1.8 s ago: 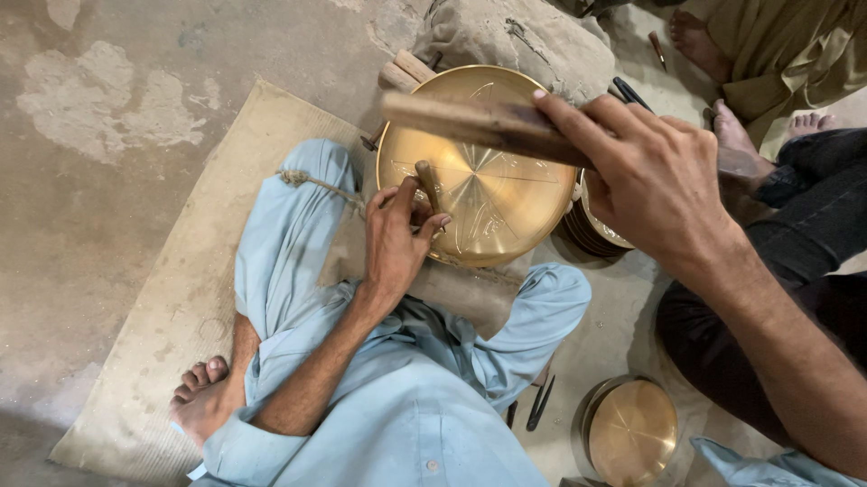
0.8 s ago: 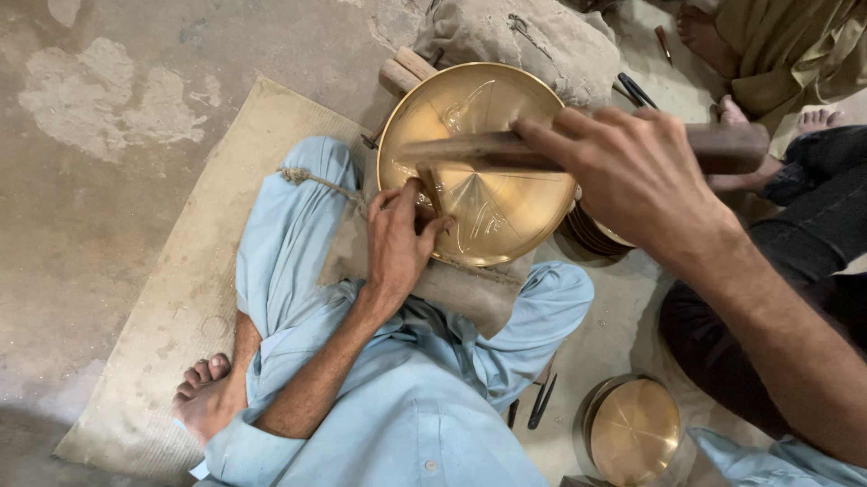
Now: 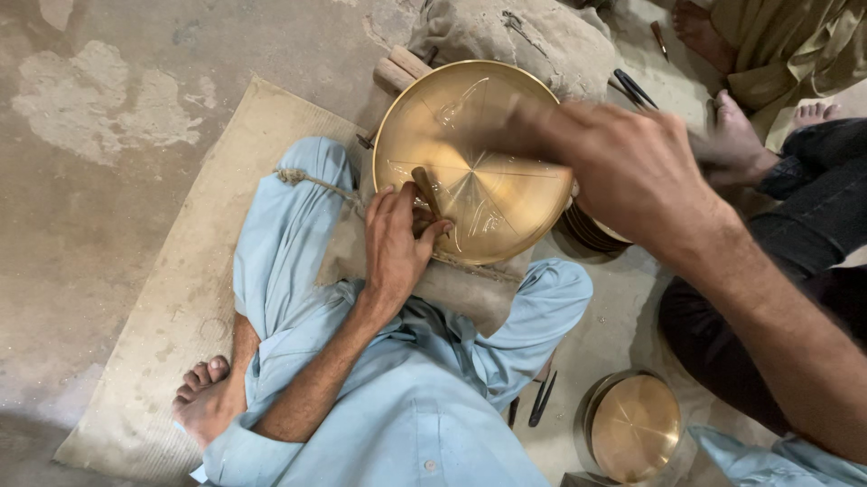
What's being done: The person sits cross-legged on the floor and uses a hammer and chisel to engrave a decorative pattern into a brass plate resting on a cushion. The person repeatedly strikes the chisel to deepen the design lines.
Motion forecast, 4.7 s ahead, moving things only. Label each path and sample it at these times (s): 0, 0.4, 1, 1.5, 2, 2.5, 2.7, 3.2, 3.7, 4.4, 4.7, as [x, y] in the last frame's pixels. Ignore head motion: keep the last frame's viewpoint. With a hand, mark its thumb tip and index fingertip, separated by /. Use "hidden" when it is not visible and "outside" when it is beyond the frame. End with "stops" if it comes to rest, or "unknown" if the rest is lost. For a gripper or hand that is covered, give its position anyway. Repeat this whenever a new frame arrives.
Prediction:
long wooden mallet stick: [583, 138] [569, 135] [531, 125] [567, 134] [578, 143] [505, 132] [532, 136] [573, 139] [530, 134] [551, 138] [550, 130]
small engraving chisel: [429, 198] [433, 200] [429, 203] [428, 204] [429, 218] [429, 214] [428, 214] [432, 218] [371, 185] [424, 159] [423, 161]
left hand: [449, 224]/[421, 190] [453, 227]/[420, 189] [452, 230]/[417, 189] [455, 230]/[416, 188] [454, 236]/[416, 202] [460, 240]/[422, 210] [459, 240]/[422, 207] [462, 241]/[422, 203] [406, 194]/[387, 180] [442, 180]/[418, 151] [441, 180]/[418, 151]
right hand: [570, 151]/[522, 104] [562, 141]/[512, 101] [555, 146]/[505, 93] [552, 137]/[502, 101] [539, 157]/[499, 121] [553, 145]/[492, 110] [543, 145]/[489, 106] [537, 147]/[498, 119] [575, 184]/[556, 104] [602, 187]/[595, 118] [588, 169]/[564, 95]

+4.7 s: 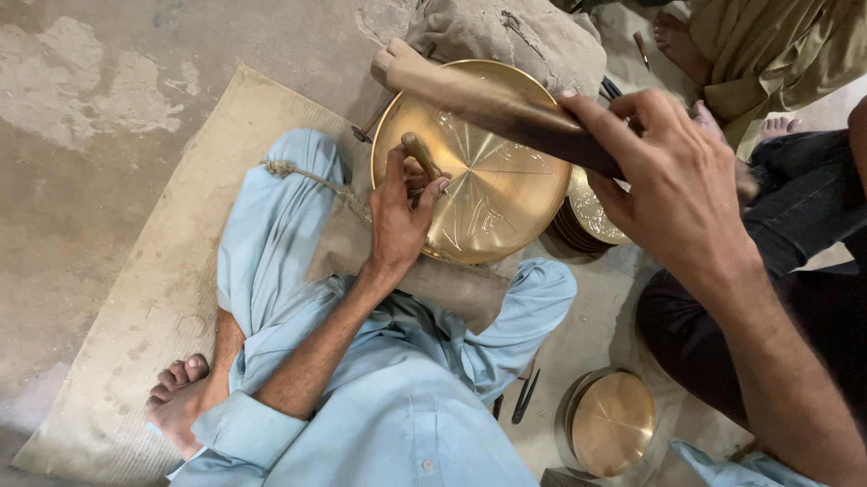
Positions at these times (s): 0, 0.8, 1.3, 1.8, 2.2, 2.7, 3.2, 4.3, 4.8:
long wooden mallet stick: [558, 133] [547, 114] [574, 118] [579, 119] [542, 112] [542, 88] [558, 102] [573, 107] [586, 139]
small engraving chisel: [425, 160] [427, 161] [433, 159] [437, 160] [440, 160] [444, 163] [447, 163] [456, 173] [461, 178]
left hand: [442, 179]/[420, 149] [444, 181]/[425, 155] [447, 183]/[430, 144] [452, 184]/[435, 147] [455, 184]/[437, 146] [456, 190]/[441, 149] [458, 191]/[442, 149] [459, 202]/[450, 159] [461, 205]/[457, 163]
right hand: [593, 171]/[575, 98] [559, 126]/[512, 72] [575, 122]/[537, 75] [577, 120]/[538, 77] [591, 143]/[551, 91] [598, 145]/[571, 80] [602, 146]/[585, 77] [605, 157]/[598, 88] [620, 159]/[600, 106]

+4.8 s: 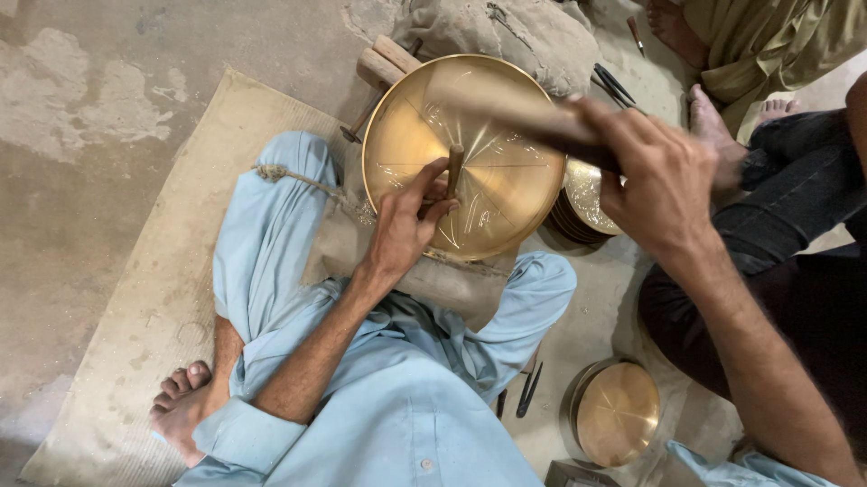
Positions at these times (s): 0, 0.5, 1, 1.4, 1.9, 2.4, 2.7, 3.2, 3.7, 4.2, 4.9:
long wooden mallet stick: [576, 133] [578, 145] [574, 152] [572, 131] [567, 142] [563, 125] [565, 112] [565, 134] [599, 154] [591, 134] [595, 158]
small engraving chisel: [452, 176] [452, 176] [452, 179] [451, 180] [449, 181] [449, 185] [448, 184] [448, 184] [449, 186] [422, 155] [466, 152]
left hand: [453, 203]/[447, 162] [453, 207]/[448, 164] [451, 208]/[447, 167] [453, 210]/[447, 169] [454, 211]/[446, 169] [455, 213]/[448, 167] [456, 212]/[447, 170] [457, 211]/[448, 171] [460, 214]/[445, 174] [436, 175]/[418, 125] [458, 182]/[467, 133]
right hand: [610, 152]/[588, 99] [599, 157]/[571, 115] [602, 168]/[574, 125] [597, 167]/[583, 102] [598, 168]/[572, 113] [607, 170]/[590, 100] [612, 166]/[595, 95] [611, 159]/[578, 97] [615, 164]/[576, 127] [614, 202]/[619, 130] [620, 218]/[628, 148]

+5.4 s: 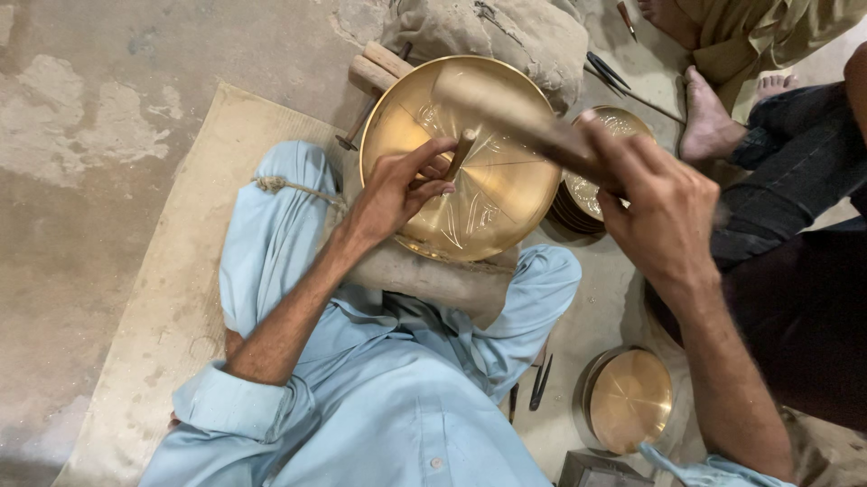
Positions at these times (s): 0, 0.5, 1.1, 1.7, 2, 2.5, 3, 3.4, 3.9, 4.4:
long wooden mallet stick: [569, 146] [578, 161] [578, 154] [602, 167] [638, 167] [612, 213] [584, 218] [578, 197] [587, 207] [584, 231]
small engraving chisel: [459, 158] [463, 157] [471, 163] [476, 171] [479, 179] [479, 188] [476, 194] [478, 191] [480, 194] [480, 200]
left hand: [452, 188]/[459, 143] [453, 189]/[463, 140] [453, 191]/[471, 146] [454, 199]/[476, 153] [452, 201]/[483, 158] [451, 208]/[487, 168] [448, 207]/[485, 172] [450, 209]/[488, 170] [450, 211]/[490, 172] [451, 211]/[490, 180]
right hand: [602, 179]/[594, 111] [607, 197]/[593, 126] [600, 208]/[615, 139] [591, 213]/[619, 156] [587, 226]/[620, 177] [582, 241]/[608, 208] [573, 251]/[595, 224] [563, 256]/[607, 215] [562, 260]/[591, 233] [561, 263]/[584, 236]

